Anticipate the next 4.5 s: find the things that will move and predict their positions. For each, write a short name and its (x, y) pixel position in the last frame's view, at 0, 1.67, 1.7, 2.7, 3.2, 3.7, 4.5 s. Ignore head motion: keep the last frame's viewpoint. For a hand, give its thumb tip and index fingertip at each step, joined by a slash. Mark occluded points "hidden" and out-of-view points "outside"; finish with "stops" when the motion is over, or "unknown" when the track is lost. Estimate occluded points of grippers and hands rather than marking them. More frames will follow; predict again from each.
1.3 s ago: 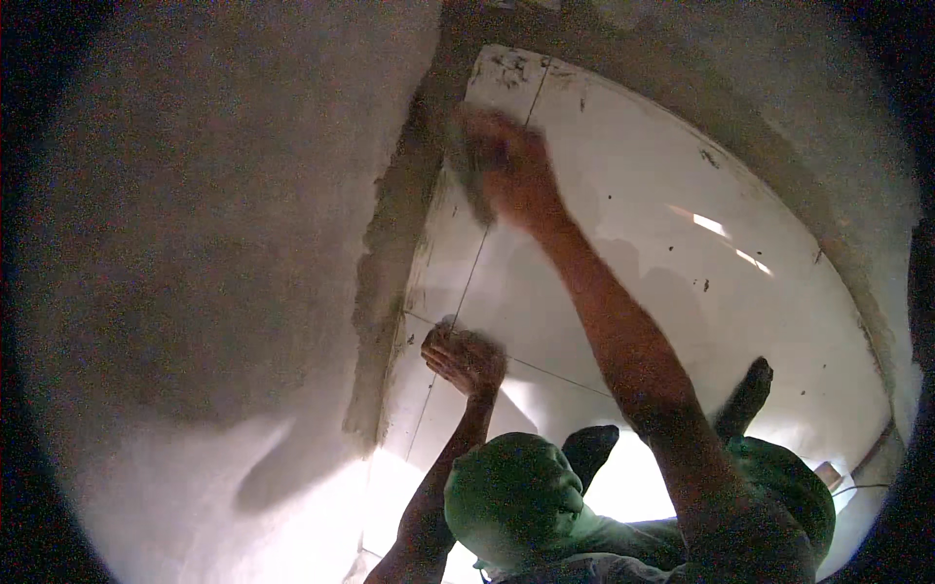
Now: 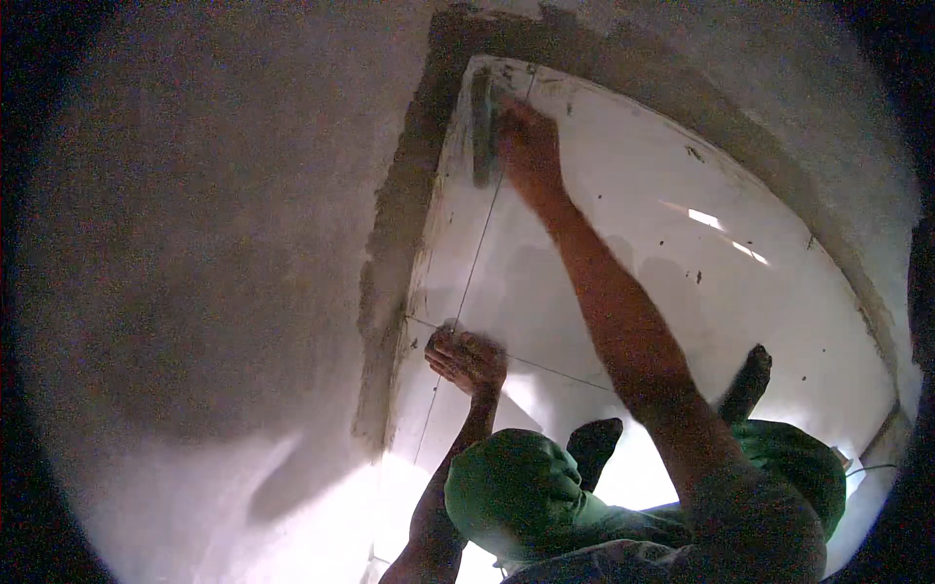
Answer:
green plastering float: (484, 128) (596, 138) (593, 132) (460, 107) (476, 76) (431, 215) (456, 171)
small dirty sponge: (444, 333) (433, 345) (435, 349) (443, 359) (443, 359) (447, 358) (436, 422)
left hand: (479, 336)/(440, 329) (462, 340)/(448, 335) (461, 344)/(447, 339) (459, 357)/(444, 353) (462, 357)/(447, 351) (468, 354)/(450, 349) (438, 417)/(428, 417)
right hand: (502, 125)/(492, 119) (605, 130)/(597, 104) (606, 126)/(599, 100) (474, 107)/(475, 94) (493, 70)/(490, 60) (447, 211)/(446, 207) (458, 161)/(448, 143)

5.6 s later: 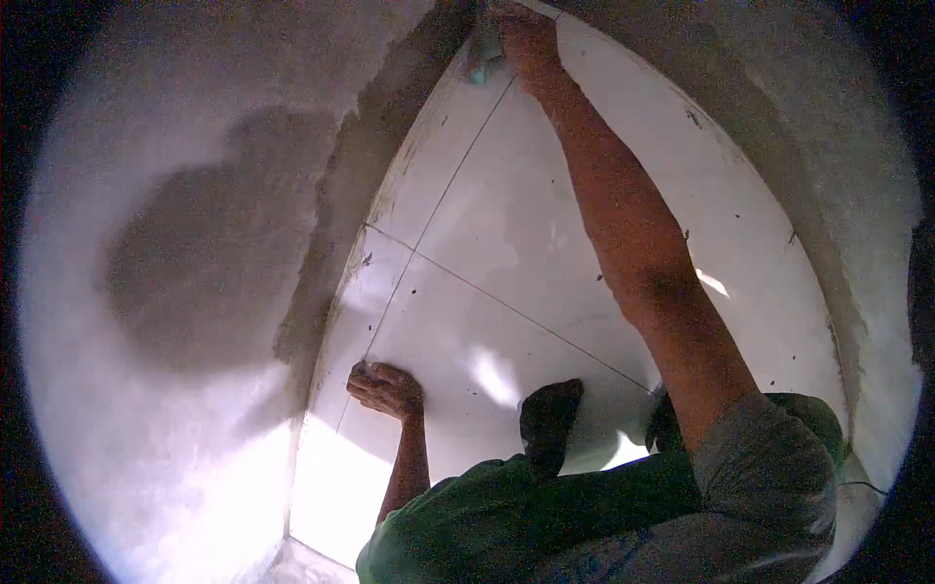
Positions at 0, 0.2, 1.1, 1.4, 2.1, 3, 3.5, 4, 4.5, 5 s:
green plastering float: (485, 44) (448, 88) (474, 72) (395, 136) (493, 42) (479, 30) (461, 20) outside (488, 36) (450, 59)
small dirty sponge: (368, 369) (369, 370) (368, 372) (368, 372) (387, 288) (388, 295) stops
left hand: (375, 364)/(362, 365) (375, 365)/(362, 366) (376, 367)/(362, 368) (375, 369)/(361, 368) (401, 287)/(384, 286) (401, 293)/(382, 294) (403, 293)/(384, 293) (403, 293)/(374, 292) (402, 299)/(379, 299) (408, 296)/(383, 295)
right hand: (503, 35)/(501, 25) (464, 80)/(460, 72) (480, 56)/(478, 38) (410, 117)/(397, 106) (505, 43)/(500, 19) (497, 32)/(494, 28) (480, 15)/(477, 16) outside (505, 32)/(505, 22) (470, 53)/(472, 49)

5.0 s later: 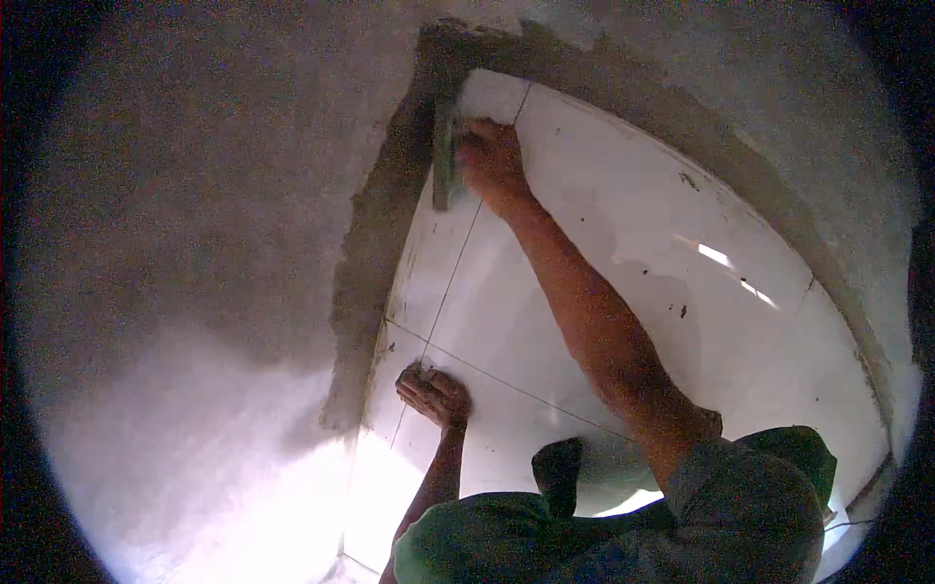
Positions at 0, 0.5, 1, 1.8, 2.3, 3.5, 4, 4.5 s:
green plastering float: (444, 153) (435, 161) (461, 139) (383, 282) (467, 113) (414, 239) (415, 225) (495, 130)
small dirty sponge: (421, 371) (421, 372) (422, 370) (423, 371) (423, 372) (425, 372) (426, 373) (404, 454)
left hand: (437, 371)/(416, 369) (435, 369)/(417, 367) (437, 371)/(424, 366) (434, 369)/(419, 366) (432, 372)/(420, 365) (438, 371)/(422, 365) (437, 370)/(422, 364) (401, 449)/(398, 451)
right hand: (463, 144)/(465, 137) (455, 153)/(454, 147) (475, 122)/(474, 125) (399, 262)/(393, 241) (489, 97)/(469, 81) (428, 225)/(429, 212) (425, 212)/(419, 203) (523, 101)/(510, 96)

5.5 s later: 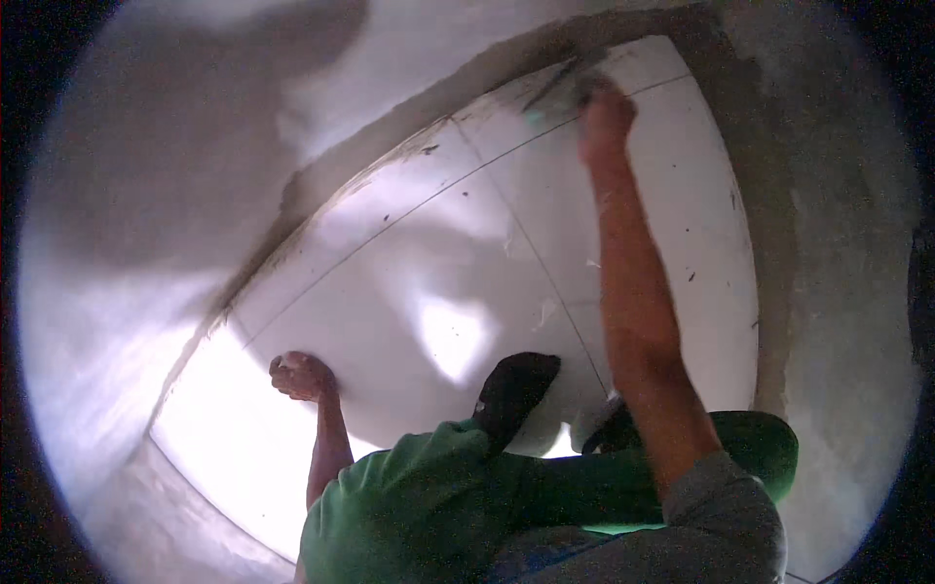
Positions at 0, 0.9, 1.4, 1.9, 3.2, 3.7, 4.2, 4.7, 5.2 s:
green plastering float: (561, 91) (365, 176) (385, 172) (468, 104) (487, 145) (365, 230) (442, 166) (318, 319) (341, 338)
left hand: (290, 352)/(282, 356) (287, 353)/(280, 360) (287, 354)/(282, 360) (289, 354)/(284, 361) (293, 356)/(286, 360) (297, 353)/(287, 358) (298, 352)/(287, 356) (295, 351)/(288, 349) (336, 352)/(341, 330)
right hand: (576, 88)/(574, 80) (389, 171)/(390, 171) (420, 167)/(415, 147) (492, 99)/(490, 84) (520, 126)/(514, 107) (382, 223)/(376, 210) (471, 152)/(462, 147) (311, 290)/(298, 295) (328, 313)/(325, 319)

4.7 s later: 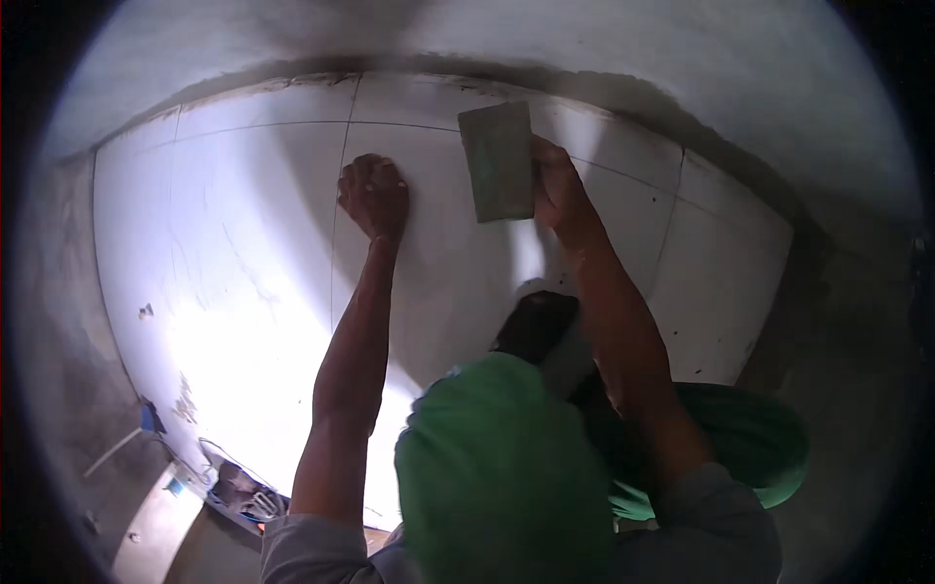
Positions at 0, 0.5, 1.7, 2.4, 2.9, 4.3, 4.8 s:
green plastering float: (497, 162) (493, 196) (313, 93) (269, 105) (387, 87) (472, 84) (554, 89)
left hand: (389, 167)/(381, 159) (470, 202)/(501, 190) (324, 109)/(306, 104) (273, 118)/(262, 112) (366, 86)/(355, 81) (454, 84)/(440, 81) (541, 99)/(513, 83)
right hand: (529, 139)/(497, 129) (521, 168)/(491, 168) (733, 246)/(747, 234) (734, 248)/(750, 233) (739, 246)/(752, 240) (733, 244)/(746, 230) (732, 243)/(746, 229)

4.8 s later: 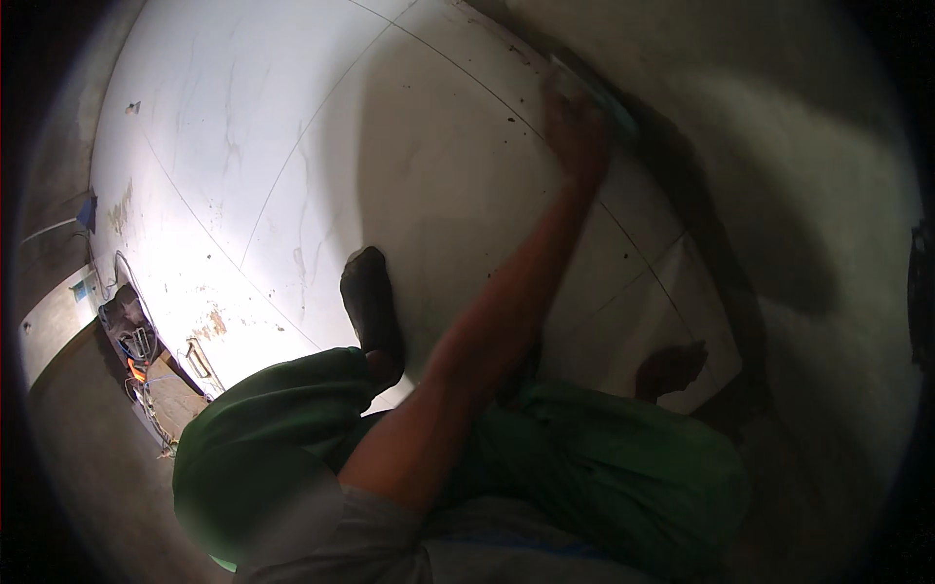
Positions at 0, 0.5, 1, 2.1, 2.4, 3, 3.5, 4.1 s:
green plastering float: (599, 96) (474, 17) (671, 214) (509, 28) (640, 166) (478, 9) (518, 74) (670, 193)
left hand: (579, 97)/(563, 68) (461, 16)/(450, 0) (646, 198)/(653, 155) (506, 40)/(487, 25) (627, 170)/(611, 140) (465, 6)/outside (499, 68)/(485, 64) (655, 188)/(640, 161)

